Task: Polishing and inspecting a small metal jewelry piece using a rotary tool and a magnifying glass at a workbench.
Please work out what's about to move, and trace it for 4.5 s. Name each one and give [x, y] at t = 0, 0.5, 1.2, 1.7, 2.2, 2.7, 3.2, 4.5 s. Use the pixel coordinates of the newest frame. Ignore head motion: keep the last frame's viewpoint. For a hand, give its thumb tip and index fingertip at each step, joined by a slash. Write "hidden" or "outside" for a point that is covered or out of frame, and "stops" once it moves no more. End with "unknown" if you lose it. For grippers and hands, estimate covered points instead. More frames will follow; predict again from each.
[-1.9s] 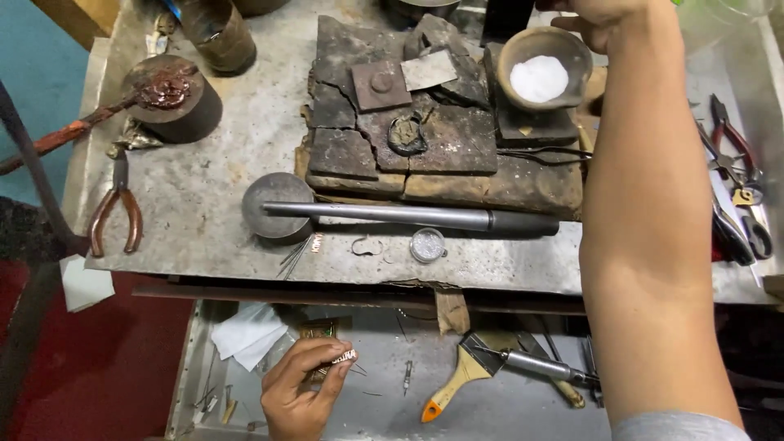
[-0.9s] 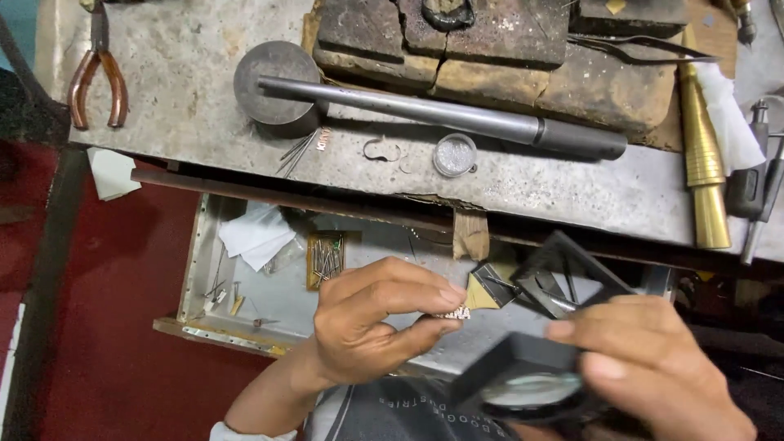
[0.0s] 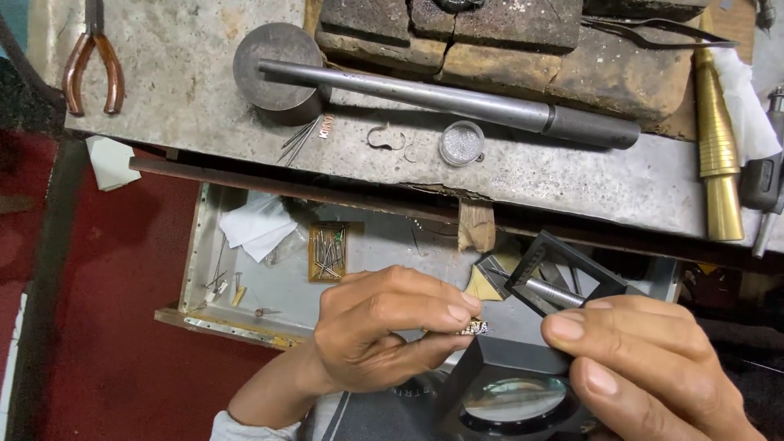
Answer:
left hand: [476, 341]/[459, 315] [471, 351]/[453, 333] [479, 347]/[462, 332] [469, 359]/[482, 333] [489, 370]/[457, 307] [486, 360]/[454, 303] [493, 364]/[454, 303] [480, 350]/[472, 305]
right hand: [591, 399]/[580, 357] [585, 392]/[579, 355] [575, 397]/[575, 365] [551, 408]/[573, 353] [570, 398]/[572, 352] [560, 401]/[575, 355] [557, 416]/[587, 364] [596, 414]/[592, 376]

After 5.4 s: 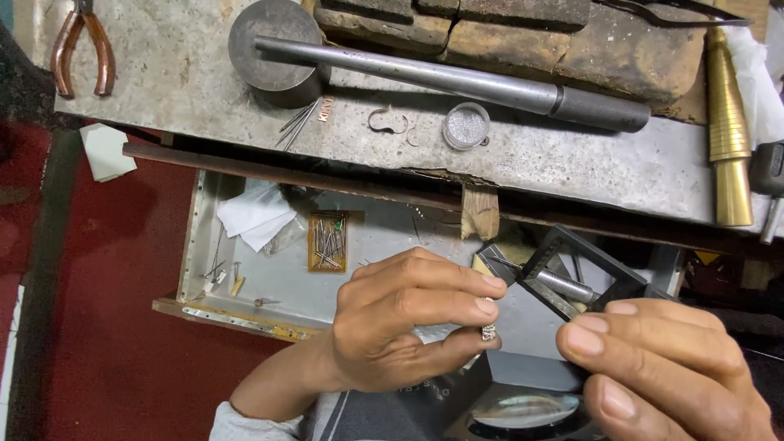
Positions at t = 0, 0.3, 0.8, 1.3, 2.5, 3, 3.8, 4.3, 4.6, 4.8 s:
small lettered metal ring: [488, 330] [487, 320] [486, 305] [487, 309] [485, 313] [483, 311] [485, 313] [487, 311] [486, 320] [486, 318]
black folding magnifying glass: [539, 353] [529, 328] [529, 326] [530, 332] stops
left hand: [497, 334]/[484, 308] [492, 341]/[479, 303] [499, 339]/[471, 283] [491, 326]/[469, 285] [487, 329]/[475, 293] [481, 321]/[474, 285] [482, 324]/[472, 283] [482, 320]/[475, 287] [485, 323]/[485, 296] [487, 315]/[486, 298]
right hand: [610, 398]/[595, 359] [556, 392]/[579, 344] [504, 388]/[573, 337] [521, 404]/[581, 347] [540, 416]/[581, 352] [551, 412]/[585, 354] [559, 408]/[585, 355] [534, 415]/[585, 354] [541, 413]/[587, 353] [543, 415]/[590, 352]

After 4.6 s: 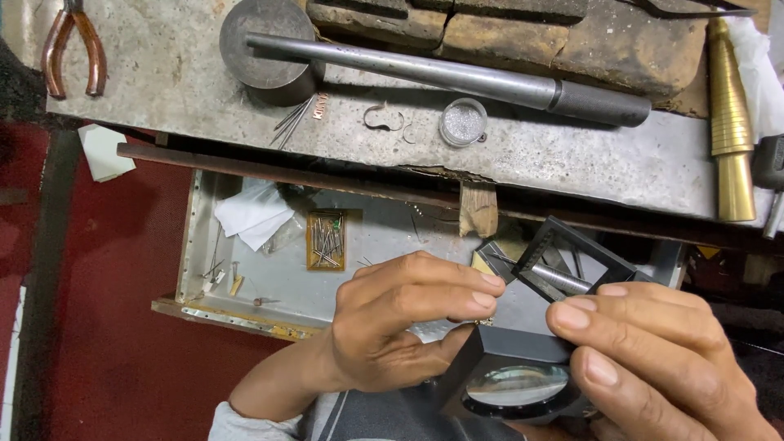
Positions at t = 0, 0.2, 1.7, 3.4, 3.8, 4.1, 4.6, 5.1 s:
small lettered metal ring: [483, 321] [483, 319] [481, 321] [406, 245] [373, 218] [370, 193] [406, 207] [442, 210]
silver rotary tool handpiece: [566, 282] [566, 282] [566, 282] [566, 282] [566, 282] [566, 282] [554, 290] [572, 314]
left hand: [482, 324]/[482, 297] [484, 316]/[483, 299] [480, 316]/[479, 299] [409, 259]/[402, 221] [378, 231]/[374, 202] [371, 210]/[353, 206] [411, 221]/[405, 190] [448, 228]/[443, 192]

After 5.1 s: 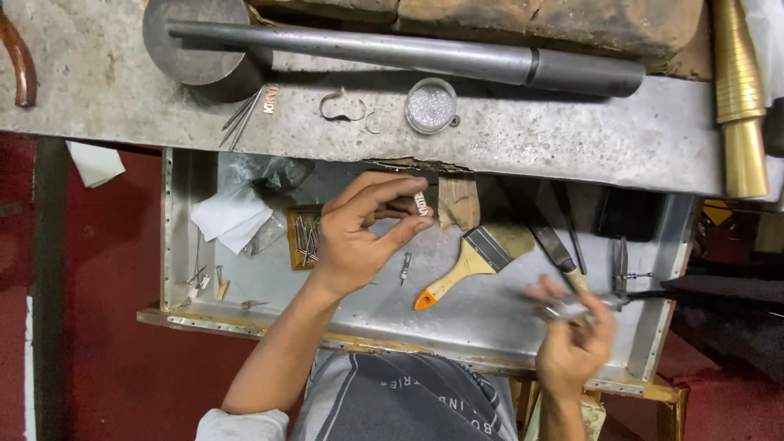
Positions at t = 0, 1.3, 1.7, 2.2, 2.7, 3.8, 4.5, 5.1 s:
small lettered metal ring: [420, 203] [436, 196] [437, 197] [437, 200] [436, 198] [433, 199] [433, 200] [443, 231]
silver rotary tool handpiece: [568, 309] [480, 227] [470, 207] [467, 205] [469, 206] [475, 208] [468, 196] [490, 219]
left hand: [428, 222]/[419, 183] [444, 213]/[429, 178] [444, 210]/[430, 179] [443, 213]/[429, 184] [445, 212]/[429, 185] [441, 214]/[425, 185] [443, 219]/[425, 185] [460, 307]/[449, 270]
right hand: [543, 306]/[556, 285] [482, 286]/[495, 263] [480, 275]/[492, 252] [480, 273]/[493, 251] [478, 275]/[489, 252] [487, 278]/[494, 252] [476, 271]/[482, 250] [465, 304]/[495, 276]

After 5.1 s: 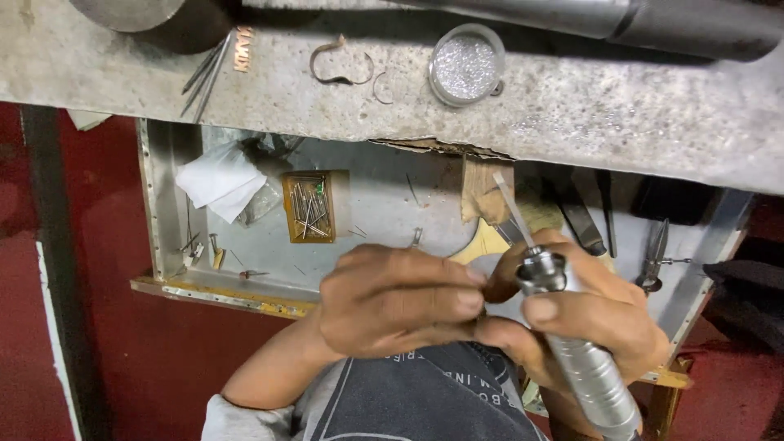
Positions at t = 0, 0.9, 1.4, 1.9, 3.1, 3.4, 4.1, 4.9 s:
small lettered metal ring: [464, 235] [500, 366] [505, 380] [498, 362] [507, 389] [511, 384] [512, 378] [516, 385]
silver rotary tool handpiece: [581, 352] [645, 429] [650, 439] outside outside outside outside outside
left hand: [479, 332]/[470, 294] [498, 371]/[472, 362] [495, 391]/[489, 384] [497, 377]/[491, 324] [484, 424]/[503, 408] [499, 410]/[517, 403] [495, 409]/[489, 390] [475, 395]/[492, 379]
right hand: [487, 337]/[532, 313] [522, 366]/[618, 389] [523, 376]/[617, 399] [522, 383]/[626, 400] [533, 372]/outside [545, 390]/[643, 420] [544, 366]/[666, 414] [537, 395]/[599, 388]

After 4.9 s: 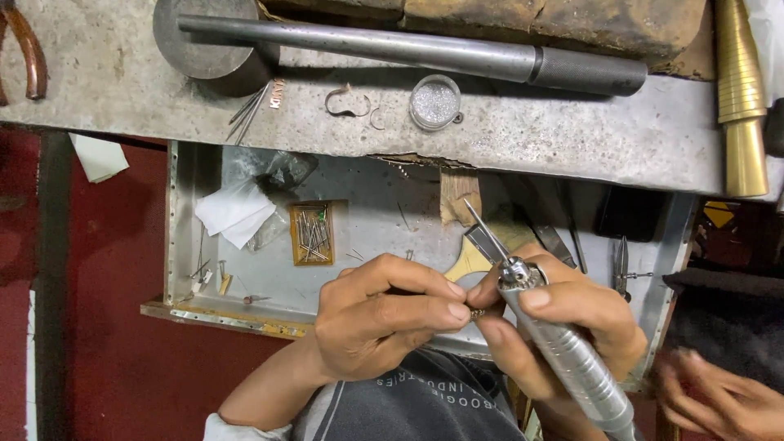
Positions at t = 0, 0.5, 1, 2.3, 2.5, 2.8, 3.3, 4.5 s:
silver rotary tool handpiece: [566, 347] [570, 337] [562, 313] [548, 387] [545, 382] [553, 375] [551, 374] [562, 377]
left hand: [446, 328]/[457, 310] [444, 314]/[457, 286] [454, 307]/[464, 282] [462, 320]/[453, 304] [461, 324]/[458, 306] [456, 327]/[455, 309] [453, 325]/[454, 305] [447, 332]/[452, 320]
right hand: [493, 325]/[529, 300] [485, 316]/[521, 285] [478, 315]/[507, 262] [510, 379]/[469, 318] [508, 368]/[494, 310] [481, 315]/[537, 367] [479, 308]/[539, 361] [489, 316]/[560, 368]

